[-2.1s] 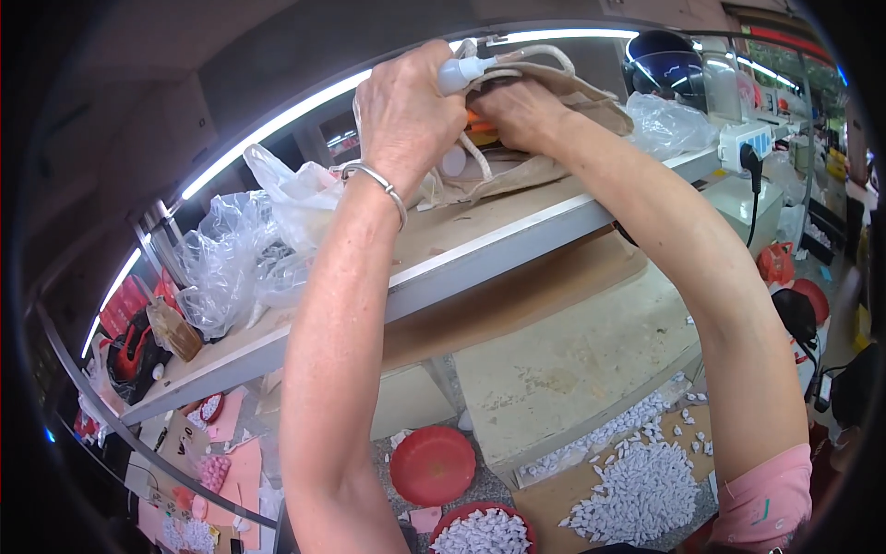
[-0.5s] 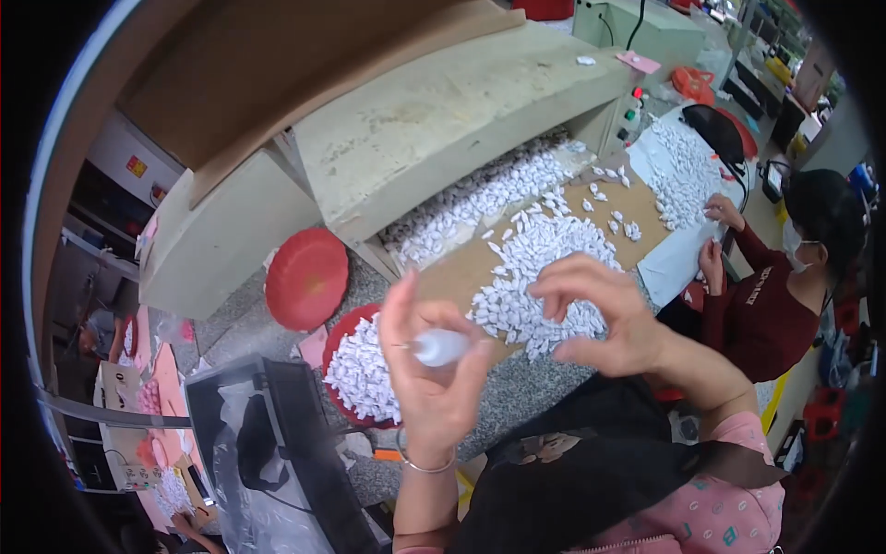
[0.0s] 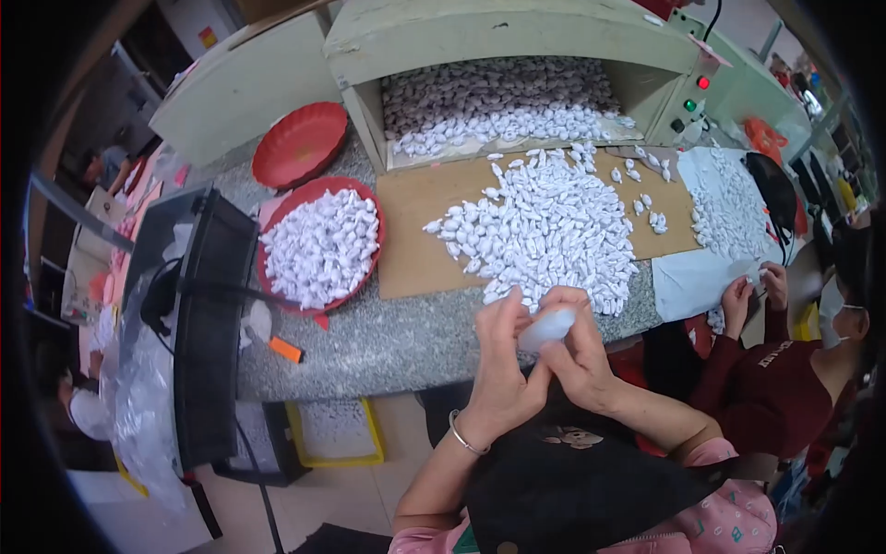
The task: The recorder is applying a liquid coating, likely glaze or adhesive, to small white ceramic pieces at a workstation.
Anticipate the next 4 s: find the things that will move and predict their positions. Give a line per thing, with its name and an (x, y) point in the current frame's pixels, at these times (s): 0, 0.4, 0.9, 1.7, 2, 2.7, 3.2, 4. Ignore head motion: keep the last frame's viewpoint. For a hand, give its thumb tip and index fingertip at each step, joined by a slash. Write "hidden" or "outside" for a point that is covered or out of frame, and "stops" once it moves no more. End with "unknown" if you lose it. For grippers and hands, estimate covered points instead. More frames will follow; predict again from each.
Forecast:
small translucent glue bottle: (548, 328) (592, 352) (581, 344) (564, 331) (575, 322) (541, 329) (564, 323) (563, 329)
rounded white ceramic piece: hidden hidden hidden (449, 235) (461, 253) (497, 323) (484, 319) (493, 324)
left hand: (545, 348)/(507, 286) (501, 448)/(500, 437) unknown
right hand: (540, 345)/(541, 310) (591, 361)/(585, 340) unknown

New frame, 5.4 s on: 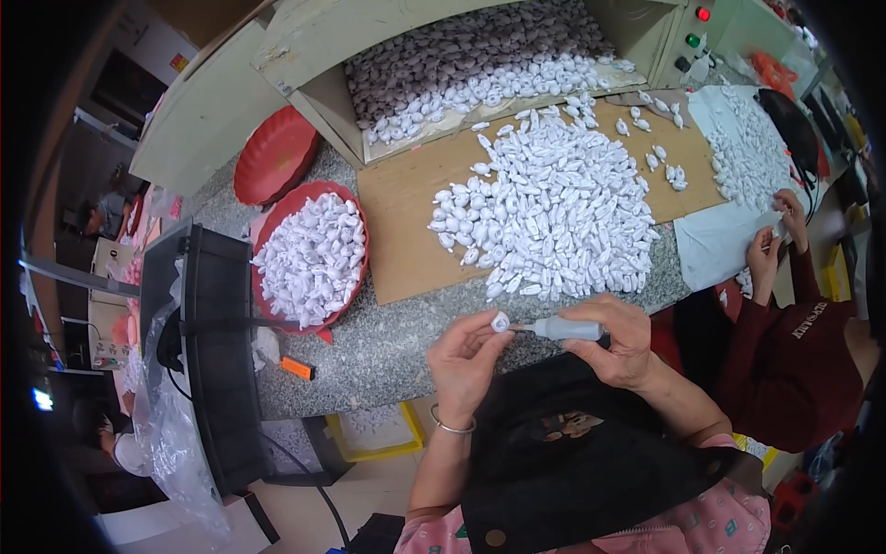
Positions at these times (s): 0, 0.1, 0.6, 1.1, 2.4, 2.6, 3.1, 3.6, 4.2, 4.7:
small translucent glue bottle: (566, 328) (566, 329) (568, 326) (592, 320) (568, 335) (566, 339) (565, 342) (564, 359) (542, 354) (559, 320)
rounded white ceramic piece: (500, 323) (500, 322) (496, 321) (462, 321) (493, 328) (505, 331) (515, 347) (512, 358) (497, 354) hidden
slender white ceramic piece: hidden hidden hidden hidden (525, 331) (519, 332) (523, 345) (527, 358) (510, 353) hidden
left hand: (504, 335)/(494, 311) (503, 334)/(493, 312) (500, 333)/(488, 309) (470, 334)/(453, 310) (497, 338)/(484, 320) (508, 340)/(500, 322) (516, 352)/(515, 335) (509, 366)/(512, 350) (496, 362)/(497, 347) (434, 267)/(433, 253)
right hand: (567, 342)/(568, 316) (566, 342)/(567, 316) (566, 339)/(569, 315) (567, 323)/(574, 309) (530, 339)/(533, 327) (530, 338)/(532, 329) (528, 348)/(533, 339) (527, 365)/(531, 357) (509, 358)/(515, 352) (543, 333)/(542, 309)

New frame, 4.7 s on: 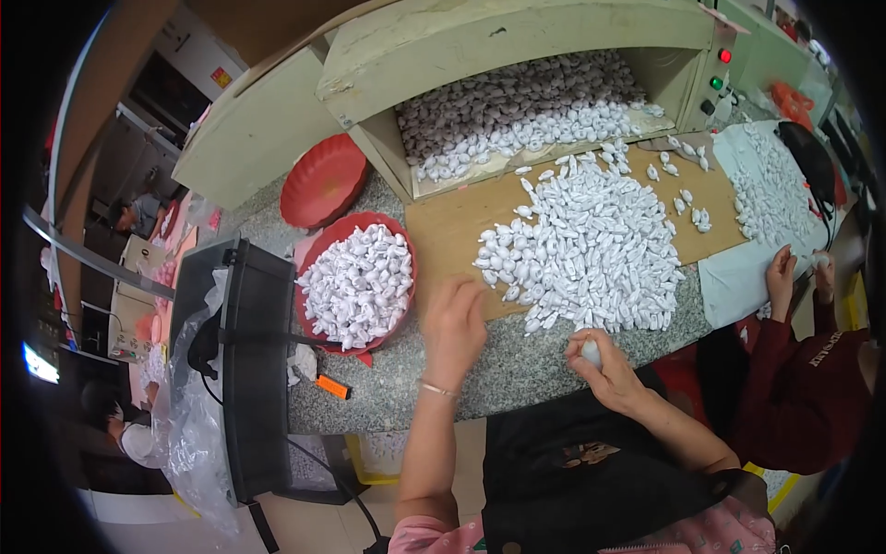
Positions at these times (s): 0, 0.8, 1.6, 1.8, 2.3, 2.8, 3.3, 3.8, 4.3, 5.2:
small translucent glue bottle: (590, 355) (558, 376) (607, 367) (593, 336) (637, 332) (593, 346) (605, 344) (614, 364) (606, 369) (600, 370)
rounded white ceramic piece: hidden (521, 358) (547, 356) (547, 356) (575, 345) (545, 356) (543, 362) stops
left hand: (478, 301)/(478, 287) (523, 366)/(521, 349) (529, 370)/(528, 350) (523, 357)/(519, 341) (571, 358)/(577, 343) (545, 365)/(542, 344) (539, 363)/(545, 344) (543, 378)/(535, 348) stops
right hand: (574, 366)/(574, 344) (552, 385)/(538, 353) (595, 383)/(611, 356) (589, 344)/(589, 328) (640, 339)/(637, 322) (594, 353)/(589, 335) (604, 353)/(603, 331) (607, 376)/(614, 351) (596, 381)/(603, 356) (593, 382)/(597, 359)

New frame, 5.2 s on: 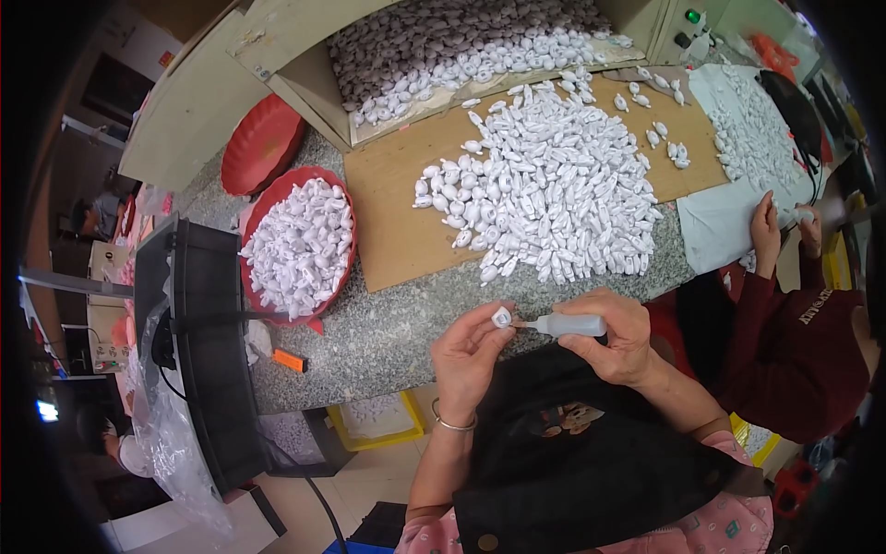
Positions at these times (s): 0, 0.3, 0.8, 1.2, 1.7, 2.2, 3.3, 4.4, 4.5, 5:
small translucent glue bottle: (570, 325) (572, 323) (603, 310) (493, 284) (538, 280) (508, 286) (558, 327) (561, 354) (559, 352) (568, 301)
rounded white ceramic piece: (501, 317) (499, 317) (459, 316) (437, 325) (418, 335) (430, 336) (503, 326) (512, 350) (509, 349) hidden
slender white ceramic piece: hidden hidden hidden hidden hidden hidden (520, 325) (525, 353) (522, 350) hidden
left hand: (506, 332)/(496, 302) (503, 331)/(495, 303) (468, 327)/(454, 304) (447, 337)/(429, 312) (429, 344)/(411, 323) (439, 348)/(419, 323) (503, 335)/(498, 313) (510, 357)/(512, 341) (508, 357)/(510, 340) (388, 291)/(372, 268)
right hand: (563, 339)/(566, 313) (564, 335)/(565, 310) (584, 317)/(592, 298) (500, 288)/(492, 273) (541, 282)/(521, 263) (526, 286)/(507, 275) (527, 330)/(536, 321) (526, 361)/(535, 354) (524, 363)/(532, 351) (557, 310)/(551, 284)

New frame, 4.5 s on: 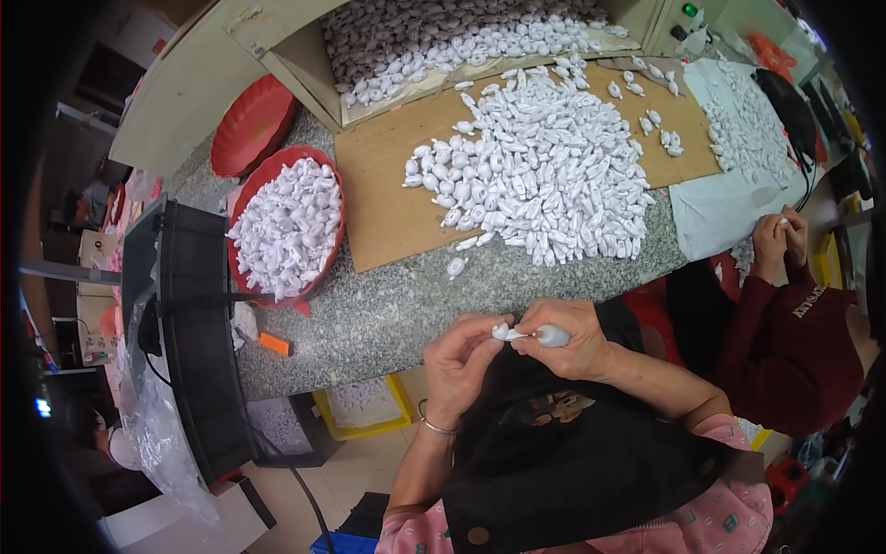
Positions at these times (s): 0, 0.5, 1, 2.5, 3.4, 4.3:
small translucent glue bottle: (551, 335) (560, 285) (543, 283) (555, 310) (556, 311) (485, 270)
rounded white ceramic piece: (455, 267) (455, 267) (498, 299) (482, 309) (481, 307) (424, 327)
left hand: (499, 340)/(501, 323) (377, 271)/(362, 247) (500, 309)/(502, 292) (488, 325)/(476, 293) (486, 322)/(478, 291) (433, 338)/(416, 313)
right hand: (515, 346)/(523, 334) (549, 294)/(543, 268) (541, 284)/(528, 261) (551, 326)/(553, 296) (548, 325)/(551, 299) (504, 264)/(477, 249)

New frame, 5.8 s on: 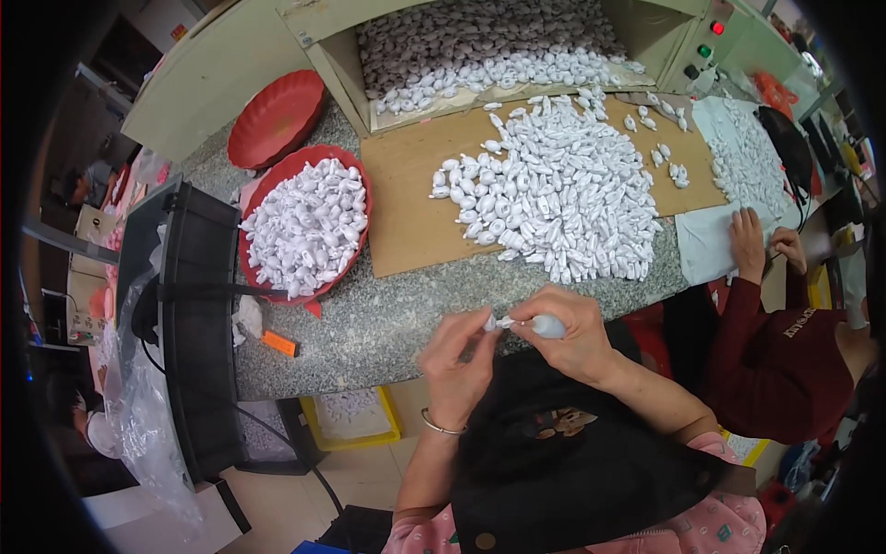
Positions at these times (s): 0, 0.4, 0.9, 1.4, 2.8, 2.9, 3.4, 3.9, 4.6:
small translucent glue bottle: (547, 325) (560, 325) (567, 346) (554, 323) (581, 299) (584, 289) (578, 303) (563, 319) (593, 322)
rounded white ceramic piece: (490, 323) (512, 331) (513, 340) (503, 325) hidden hidden hidden hidden hidden
slender white ceramic piece: (505, 321) (521, 327) (528, 342) (519, 324) hidden hidden hidden hidden hidden
rounded white ceramic piece: hidden hidden hidden hidden (468, 309) (468, 309) (470, 308) (516, 316) (521, 316)
left hand: (491, 333)/(486, 310) (506, 336)/(507, 317) (512, 351)/(514, 334) (495, 332)/(497, 314) (493, 184)/(499, 178) (486, 194)/(489, 190) (474, 319)/(473, 302) (512, 325)/(513, 307) (519, 326)/(521, 296)
right hand: (518, 327)/(518, 317) (528, 330)/(530, 321) (533, 350)/(536, 341) (522, 332)/(528, 320) (563, 312)/(573, 285) (563, 303)/(567, 281) (564, 314)/(558, 291) (553, 331)/(538, 307) (586, 336)/(589, 307)

